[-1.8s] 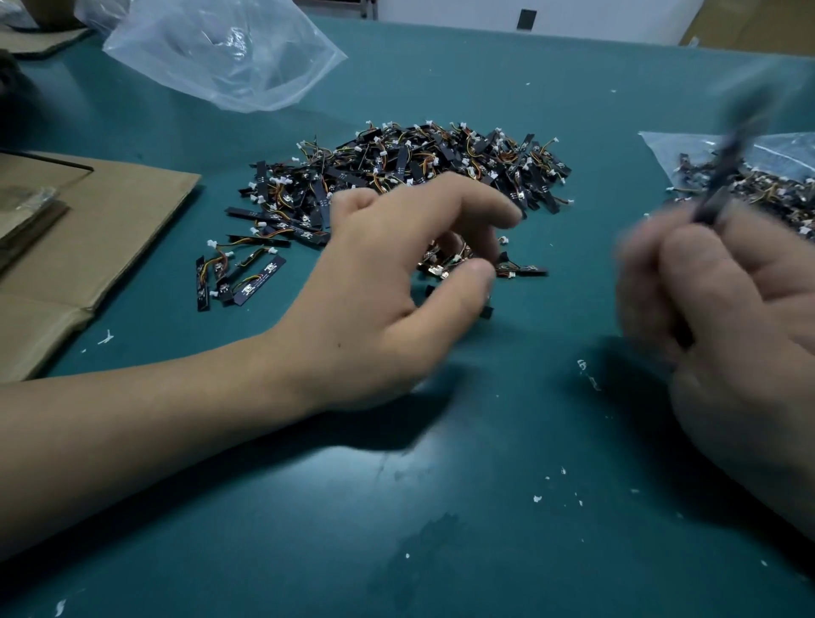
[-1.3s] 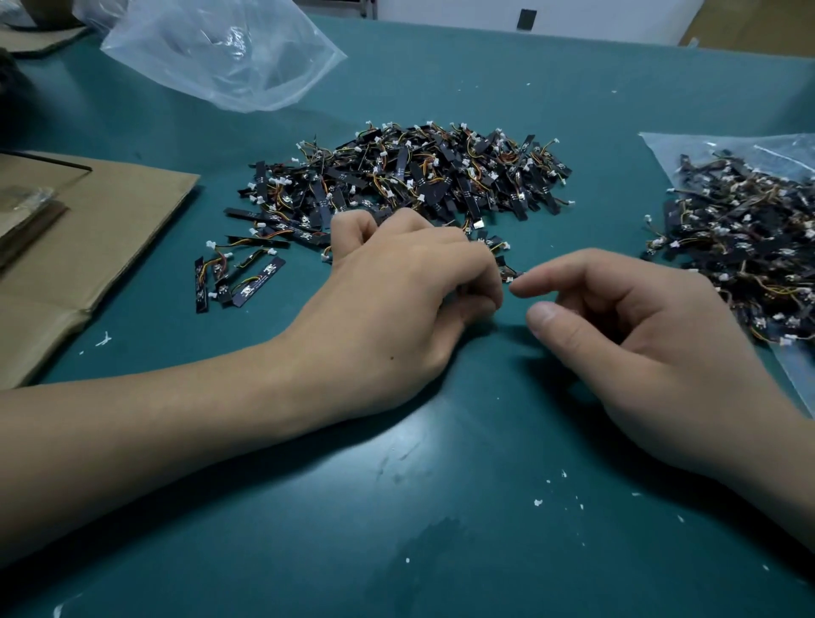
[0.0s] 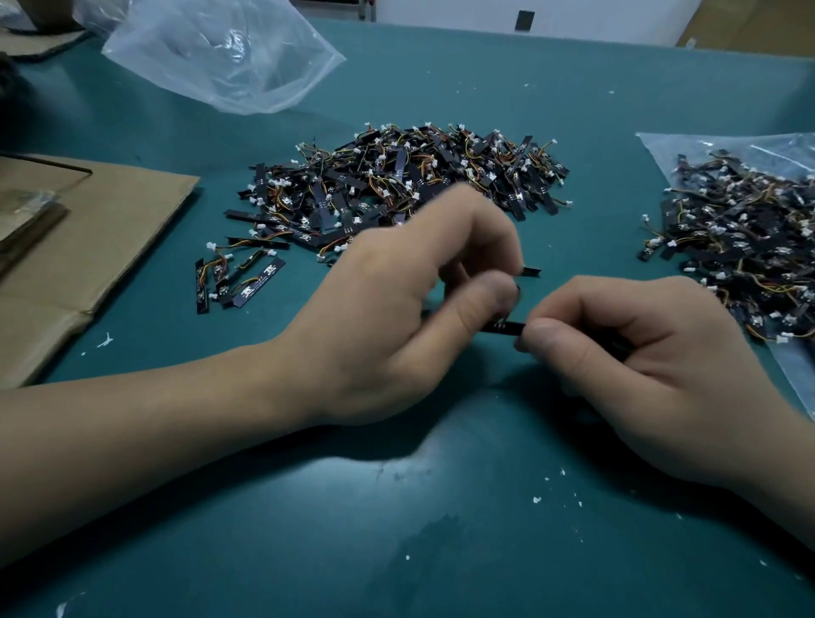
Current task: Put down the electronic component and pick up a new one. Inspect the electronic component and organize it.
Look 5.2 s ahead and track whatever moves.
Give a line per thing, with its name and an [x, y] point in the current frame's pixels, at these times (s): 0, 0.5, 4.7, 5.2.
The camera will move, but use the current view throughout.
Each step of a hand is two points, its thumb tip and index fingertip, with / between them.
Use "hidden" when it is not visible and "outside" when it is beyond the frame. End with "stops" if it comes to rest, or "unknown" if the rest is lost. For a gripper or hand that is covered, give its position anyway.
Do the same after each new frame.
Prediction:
black circuit strip with wired plug: [508, 327] [533, 302] [536, 345] [568, 285]
left hand: [499, 271]/[499, 268] [503, 270]/[472, 328] [507, 336]/[495, 354] [494, 285]/[498, 296]
right hand: [529, 326]/[531, 357] [553, 297]/[540, 320] [553, 336]/[558, 394] [581, 290]/[588, 366]

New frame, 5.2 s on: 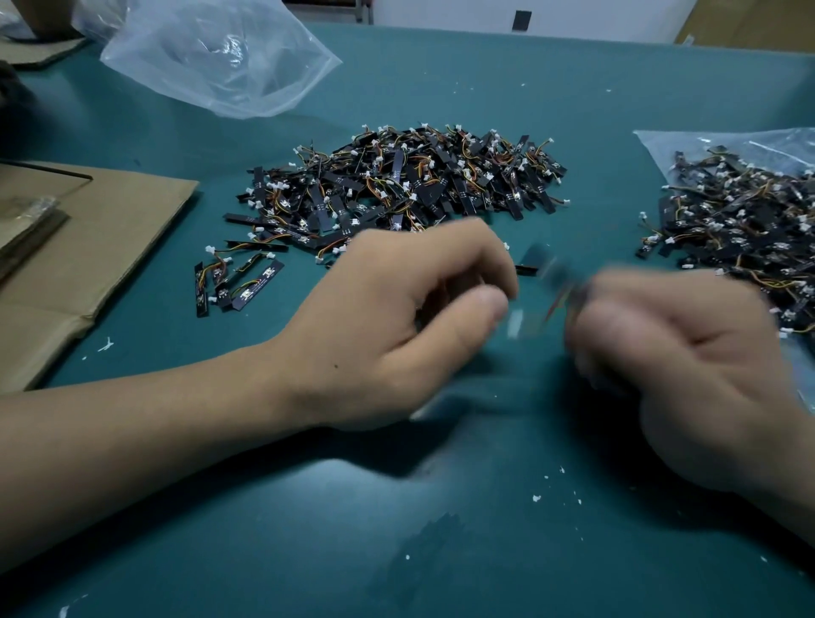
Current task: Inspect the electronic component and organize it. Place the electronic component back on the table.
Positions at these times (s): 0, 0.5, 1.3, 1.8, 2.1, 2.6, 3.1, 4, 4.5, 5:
black circuit strip with wired plug: hidden [507, 316] [580, 278] [558, 291] [536, 339] [573, 275] [576, 270] [539, 286] [536, 308] [536, 321]
left hand: [490, 283]/[495, 294] [459, 292]/[494, 267] [485, 286]/[503, 277] [509, 302]/[498, 308] [517, 290]/[507, 264] [462, 292]/[478, 292] [486, 371]/[516, 384] [494, 300]/[500, 318] [512, 311]/[503, 352] [520, 324]/[496, 368]
right hand: [576, 287]/[585, 363] [552, 296]/[521, 319] [585, 254]/[556, 278] [575, 287]/[539, 298] [555, 319]/[546, 351] [601, 258]/[573, 292] [606, 254]/[573, 285] [563, 288]/[533, 332] [572, 286]/[545, 334] [565, 301]/[543, 345]

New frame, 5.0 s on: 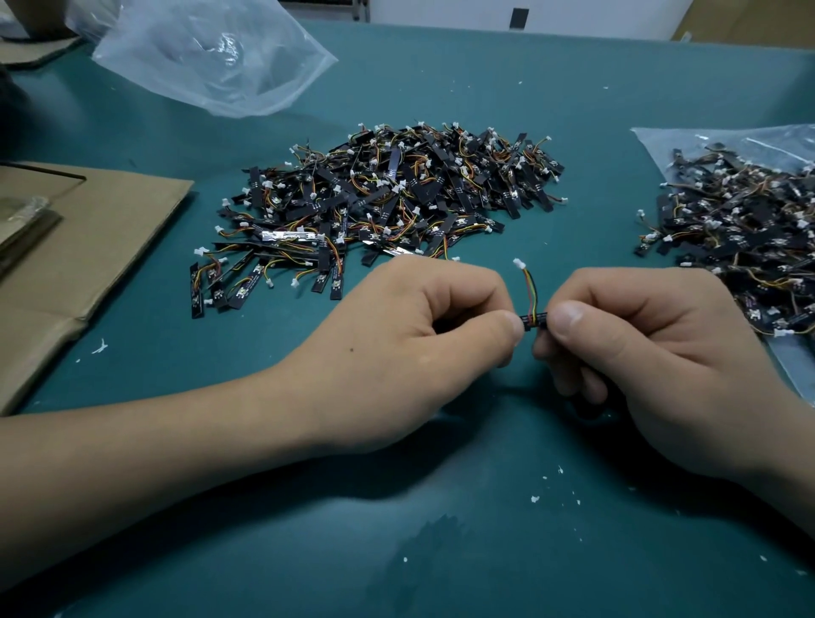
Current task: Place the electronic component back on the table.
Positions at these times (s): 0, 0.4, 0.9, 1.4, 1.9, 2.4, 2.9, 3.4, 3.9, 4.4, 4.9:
left hand: [517, 324]/[493, 368] [512, 325]/[486, 368] [509, 325]/[486, 367] [511, 322]/[491, 366] [513, 309]/[502, 354] [513, 308]/[489, 353] [508, 304]/[483, 353] [466, 267]/[502, 253] [504, 362]/[494, 287] [471, 368]/[534, 385] [443, 282]/[495, 276]
right hand: [562, 300]/[541, 345] [553, 309]/[535, 354] [548, 316]/[528, 359] [548, 327]/[532, 373] [545, 322]/[527, 364] [540, 322]/[534, 376] [534, 328]/[549, 389] [654, 218]/[619, 201] [534, 311]/[515, 312] [547, 301]/[524, 289] [521, 300]/[519, 310]

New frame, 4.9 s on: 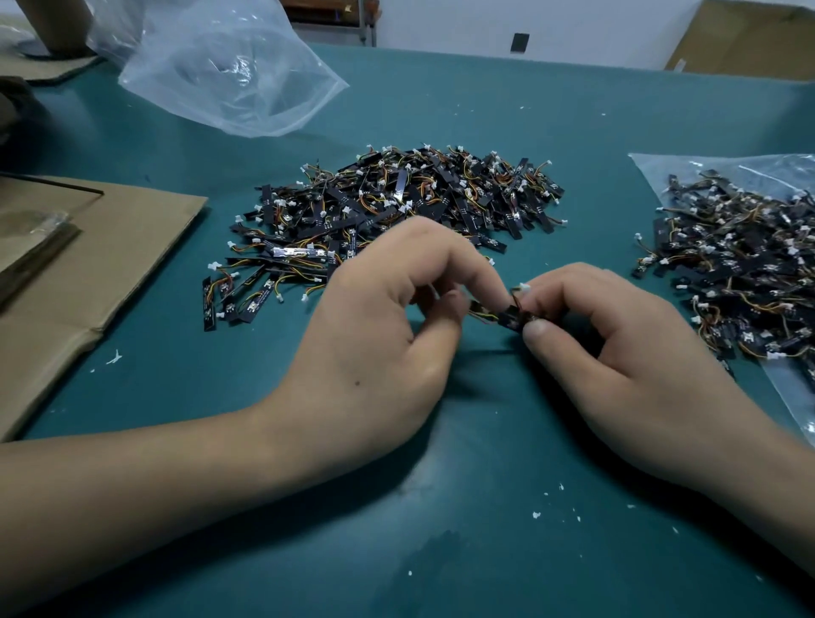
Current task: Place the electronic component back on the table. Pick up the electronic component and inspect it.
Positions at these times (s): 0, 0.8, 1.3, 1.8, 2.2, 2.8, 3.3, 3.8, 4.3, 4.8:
black circuit strip with wired plug: [512, 319] [535, 320] [532, 349] [530, 367] [531, 370] [524, 361] [525, 364] [528, 366] [530, 363] [552, 362]
black circuit strip with wired plug: hidden [512, 350] hidden hidden hidden [478, 291] [471, 284] [471, 284] [471, 284] hidden
left hand: [450, 302]/[502, 299] [503, 298]/[513, 312] [512, 350]/[493, 371] [495, 378]/[474, 405] [507, 371]/[479, 404] [496, 358]/[459, 386] [500, 361]/[478, 401] [508, 363]/[490, 409] [502, 356]/[463, 411] [510, 318]/[528, 289]
right hand: [525, 320]/[522, 330] [536, 346]/[523, 360] [532, 358]/[549, 401] [527, 370]/[555, 409] [534, 375]/[581, 416] [533, 366]/[503, 373] [549, 362]/[550, 404] [546, 354]/[534, 400] [537, 356]/[555, 399] [569, 357]/[602, 430]

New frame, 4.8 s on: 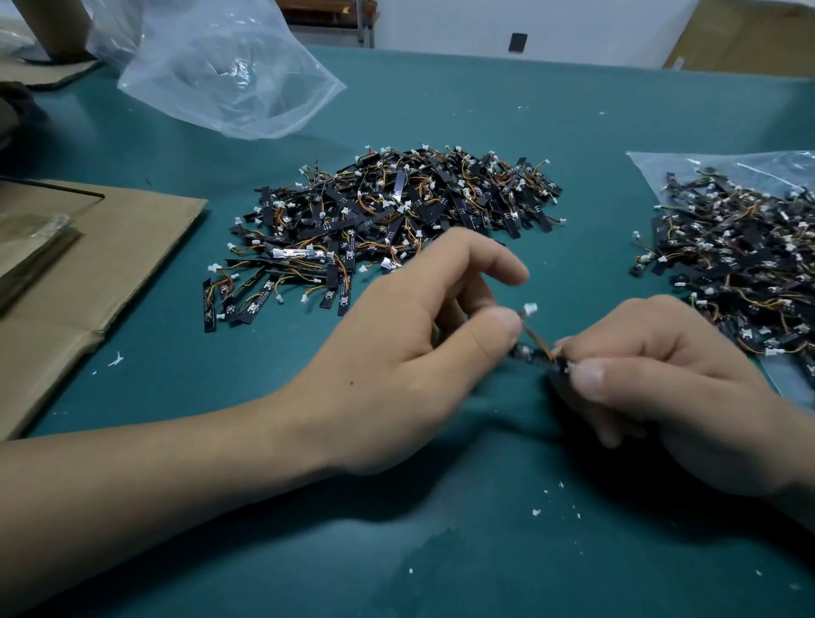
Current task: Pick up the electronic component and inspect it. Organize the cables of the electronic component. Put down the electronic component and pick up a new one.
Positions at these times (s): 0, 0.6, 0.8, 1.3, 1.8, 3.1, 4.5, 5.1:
black circuit strip with wired plug: hidden [517, 331] [532, 348] [527, 316] [528, 332] [513, 361] [513, 373] [516, 374]
left hand: [508, 317]/[526, 288] [497, 362]/[510, 353] [474, 339]/[521, 341] [474, 323]/[470, 362] [514, 310]/[508, 362] [493, 357]/[514, 354] [486, 374]/[508, 375] [485, 366]/[512, 369]
right hand: [567, 355]/[600, 427] [560, 305]/[545, 296] [556, 308]/[528, 305] [547, 330]/[544, 368] [538, 347]/[542, 372] [520, 379]/[544, 425] [523, 390]/[532, 426] [526, 386]/[536, 423]

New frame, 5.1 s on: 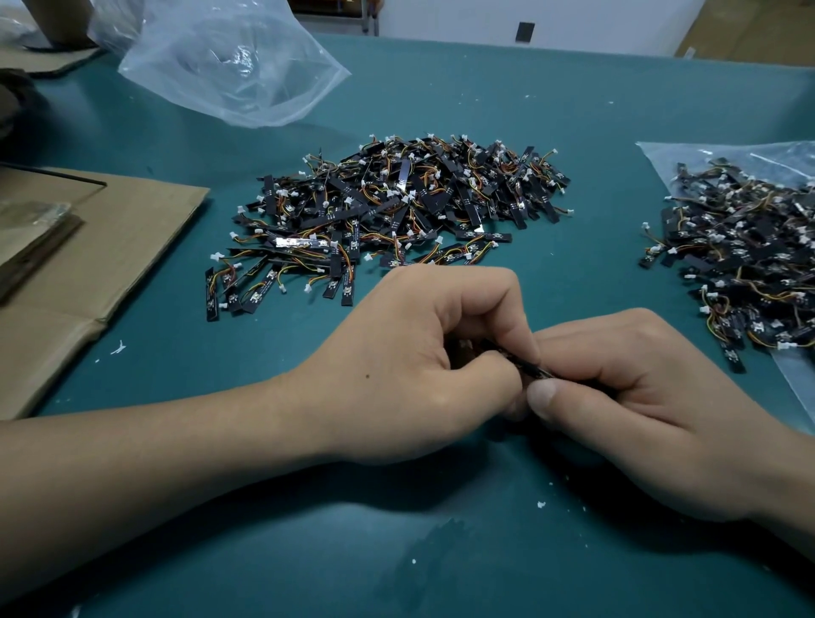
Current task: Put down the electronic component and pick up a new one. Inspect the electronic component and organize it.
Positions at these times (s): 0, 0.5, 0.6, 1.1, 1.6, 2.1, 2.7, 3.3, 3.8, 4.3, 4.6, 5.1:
black circuit strip with wired plug: [522, 364] [522, 365] [526, 378] [702, 202] hidden hidden hidden hidden hidden hidden hidden hidden
black circuit strip with wired plug: hidden hidden hidden hidden hidden [501, 311] [525, 300] [554, 288] [550, 329] [548, 331] [552, 339] [546, 359]
left hand: [491, 357]/[519, 359] [485, 362]/[512, 364] [490, 373]/[517, 377] [473, 293]/[510, 264] [514, 375]/[499, 327] [455, 309]/[515, 291] [485, 343]/[517, 327] [511, 280]/[515, 283] [513, 327]/[498, 366] [511, 330]/[510, 371] [515, 347]/[506, 381] [511, 366]/[505, 396]
right hand: [532, 376]/[541, 415] [526, 375]/[539, 418] [529, 381]/[557, 426] [643, 257]/[566, 254] [548, 327]/[515, 327] [524, 343]/[516, 347] [546, 339]/[507, 312] [597, 256]/[591, 299] [560, 338]/[537, 377] [565, 342]/[528, 376] [571, 347]/[532, 382] [551, 362]/[565, 412]

